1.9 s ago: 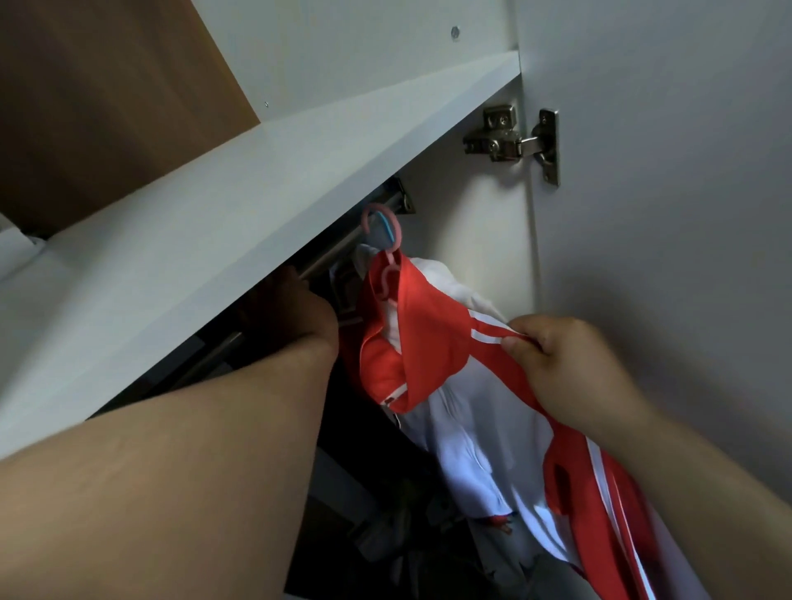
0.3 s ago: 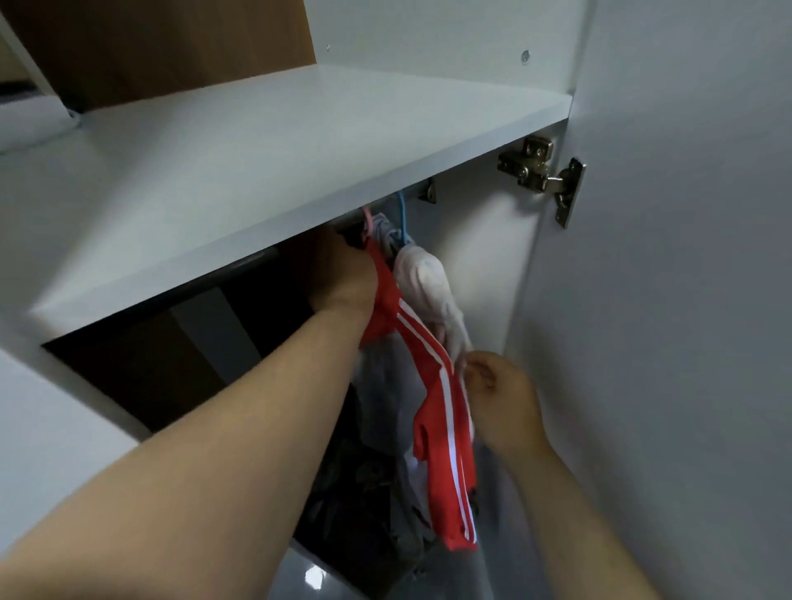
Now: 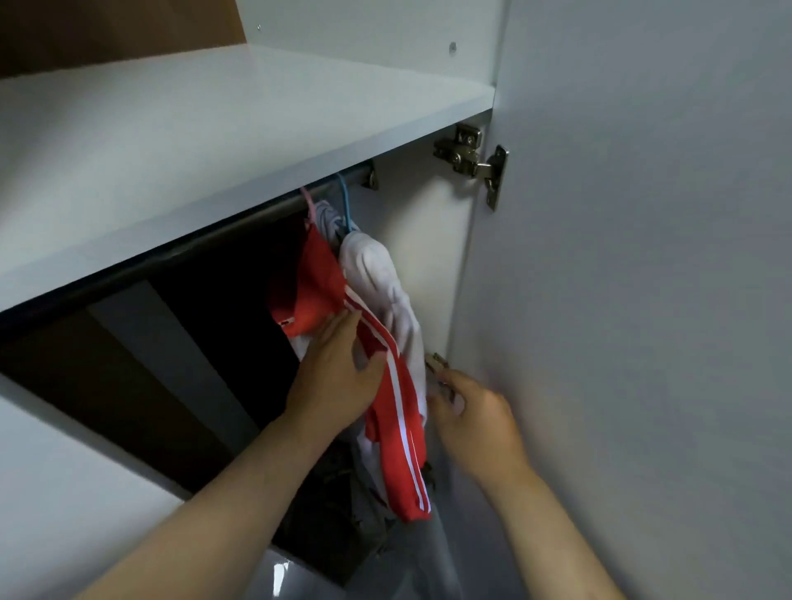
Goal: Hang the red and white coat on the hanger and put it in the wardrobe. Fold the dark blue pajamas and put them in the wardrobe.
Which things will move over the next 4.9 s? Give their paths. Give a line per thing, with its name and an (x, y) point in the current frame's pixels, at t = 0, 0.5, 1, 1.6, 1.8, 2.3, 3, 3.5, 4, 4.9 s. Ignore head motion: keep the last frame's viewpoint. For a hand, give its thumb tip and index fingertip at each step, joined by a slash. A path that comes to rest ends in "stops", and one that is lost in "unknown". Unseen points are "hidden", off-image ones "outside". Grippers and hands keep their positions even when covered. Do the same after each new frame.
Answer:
left hand: (383, 352)/(370, 313) (395, 494)/(401, 455) outside outside outside unknown
right hand: (432, 395)/(430, 371) (474, 518)/(484, 465) outside outside outside unknown

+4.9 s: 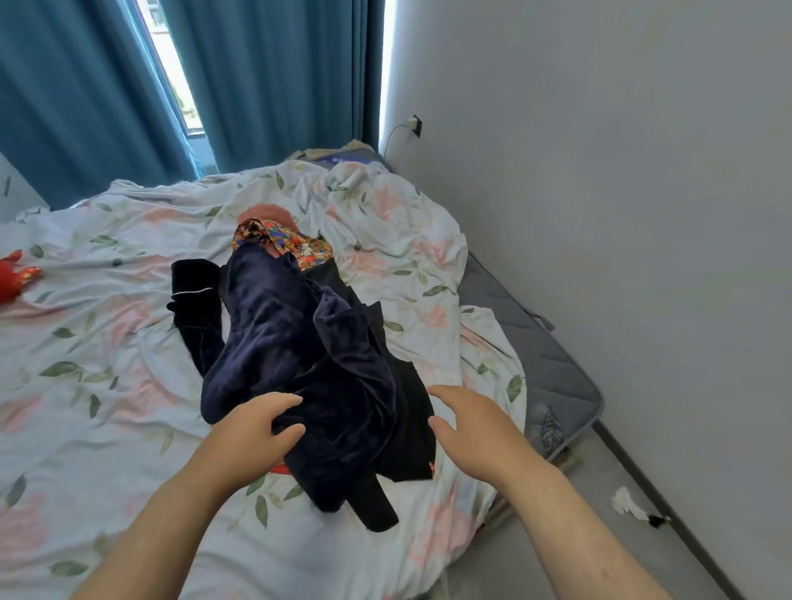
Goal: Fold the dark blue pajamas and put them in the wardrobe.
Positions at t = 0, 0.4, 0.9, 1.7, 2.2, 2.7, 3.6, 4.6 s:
dark blue velvet pajama top: (297, 361) (297, 361) (296, 362) (309, 344) (173, 284) (38, 190) outside outside
left hand: (301, 424)/(303, 394) (351, 397)/(343, 378) (349, 414)/(337, 400) (320, 331)/(327, 340) outside outside unknown
right hand: (432, 412)/(427, 377) (408, 355)/(399, 334) (347, 342)/(341, 323) (375, 286)/(369, 282) outside unknown

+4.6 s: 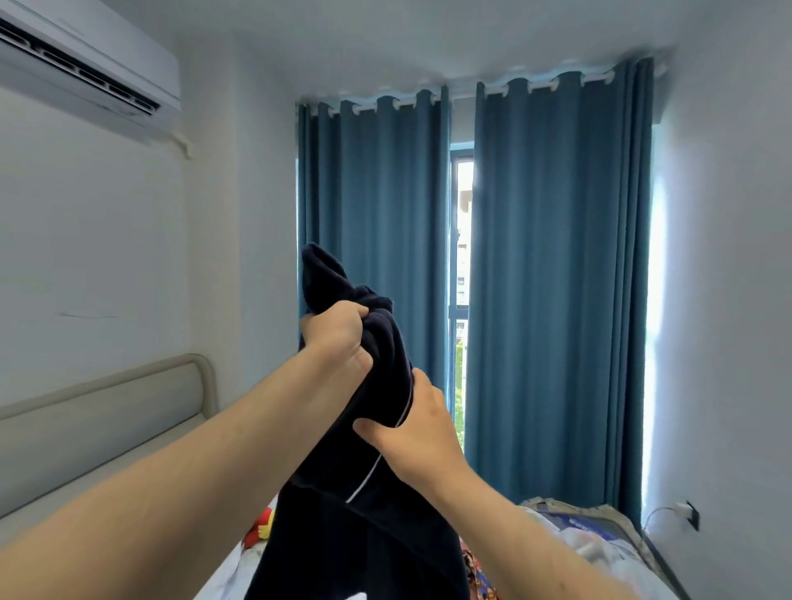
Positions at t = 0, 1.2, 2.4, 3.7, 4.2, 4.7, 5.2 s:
dark blue velvet pajama top: (359, 476) (287, 496) (188, 510) outside outside outside outside
left hand: (365, 318)/(349, 301) (170, 300)/(156, 316) outside outside outside outside outside
right hand: (357, 423)/(385, 384) (437, 369)/(437, 378) (333, 317)/(321, 325) (184, 555)/(180, 546) outside outside outside

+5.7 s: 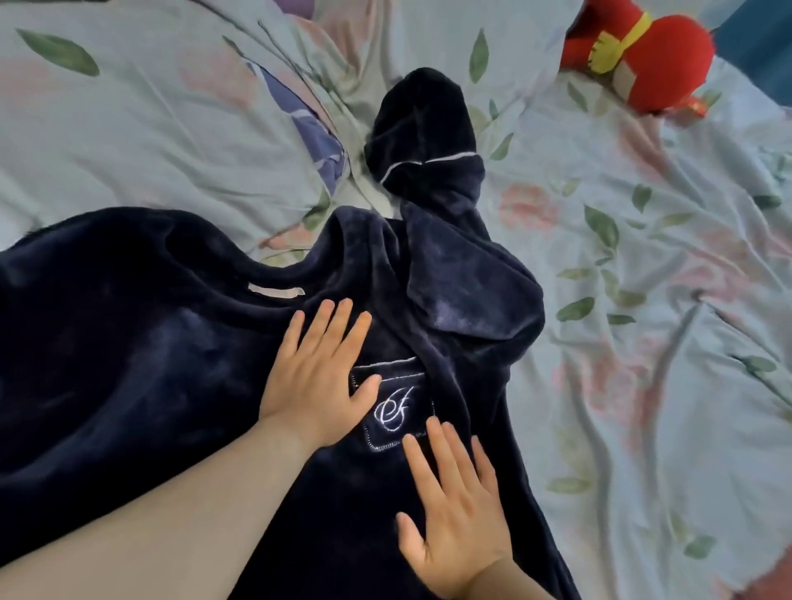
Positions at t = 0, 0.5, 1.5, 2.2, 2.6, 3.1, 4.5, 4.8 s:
dark blue velvet pajama top: (260, 433) (298, 379) (352, 362) (435, 311) (444, 306) (446, 309) (359, 369) (258, 407)
left hand: (372, 373)/(359, 314) (362, 380)/(353, 324) (405, 351)/(370, 307) (521, 347)/(484, 283) (517, 348)/(485, 283) (513, 346)/(481, 282) (536, 287)/(514, 274) (304, 271)/(381, 292)
right hand: (398, 522)/(411, 438) (517, 252)/(507, 289) (718, 281)/(696, 279) (767, 298)/(765, 277) (782, 238)/(768, 267) (752, 264)/(764, 285) (696, 256)/(706, 232) (362, 338)/(353, 273)

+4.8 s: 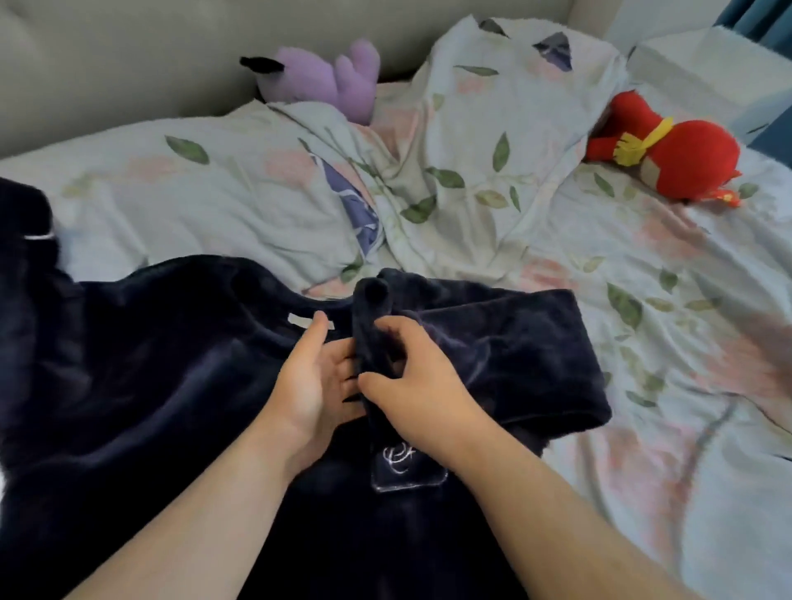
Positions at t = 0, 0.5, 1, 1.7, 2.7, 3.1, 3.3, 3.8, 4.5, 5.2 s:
dark blue velvet pajama top: (278, 439) (247, 439) (278, 445) (144, 422) outside (257, 432) (274, 442) (274, 451) (292, 456) (292, 456)
left hand: (326, 313)/(391, 338) (149, 348)/(165, 338) (165, 386)/(136, 386) outside outside (113, 374)/(132, 321) (113, 345)/(146, 367) (80, 335)/(73, 322) (194, 394)/(191, 342) (136, 485)/(116, 430)
right hand: (365, 374)/(365, 319) (327, 367)/(297, 339) (409, 384)/(435, 346) (27, 281)/(1, 270) outside (418, 368)/(416, 356) (459, 356)/(461, 381) (458, 376)/(437, 364) (409, 383)/(423, 334) (430, 463)/(447, 404)

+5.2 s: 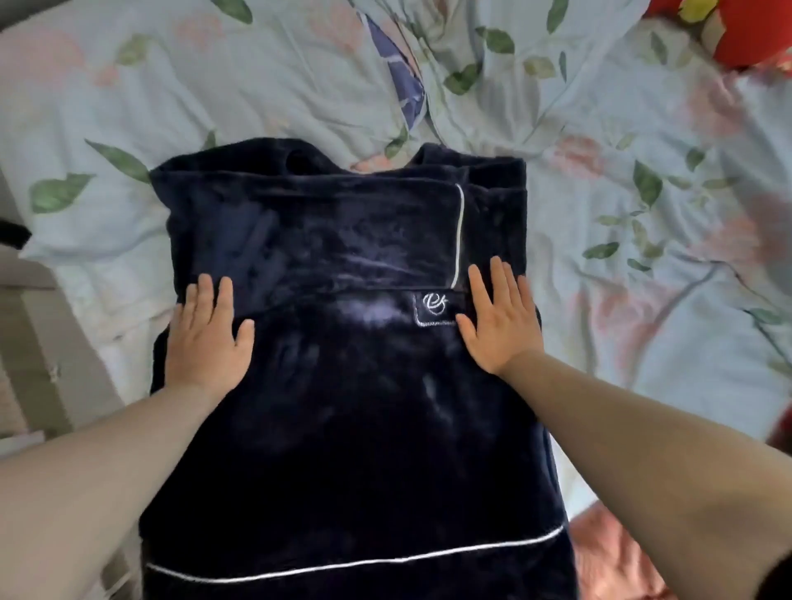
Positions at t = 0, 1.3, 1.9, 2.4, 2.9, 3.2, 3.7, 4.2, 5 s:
dark blue velvet pajama top: (353, 371) (337, 290) (341, 234) (340, 245) (332, 244) (328, 239) (337, 274) (339, 390) (354, 345)
left hand: (245, 321)/(220, 282) (71, 346)/(123, 333) (199, 179)/(176, 126) (292, 225)/(259, 174) (188, 287)/(161, 309) (176, 287)/(180, 297) unknown
right hand: (464, 310)/(479, 267) (598, 285)/(558, 263) (506, 180)/(516, 142) (447, 214)/(463, 173) (513, 273)/(542, 269) (511, 274)/(502, 278) (580, 270)/(578, 209) (636, 308)/(579, 319) (506, 321)/(509, 326)

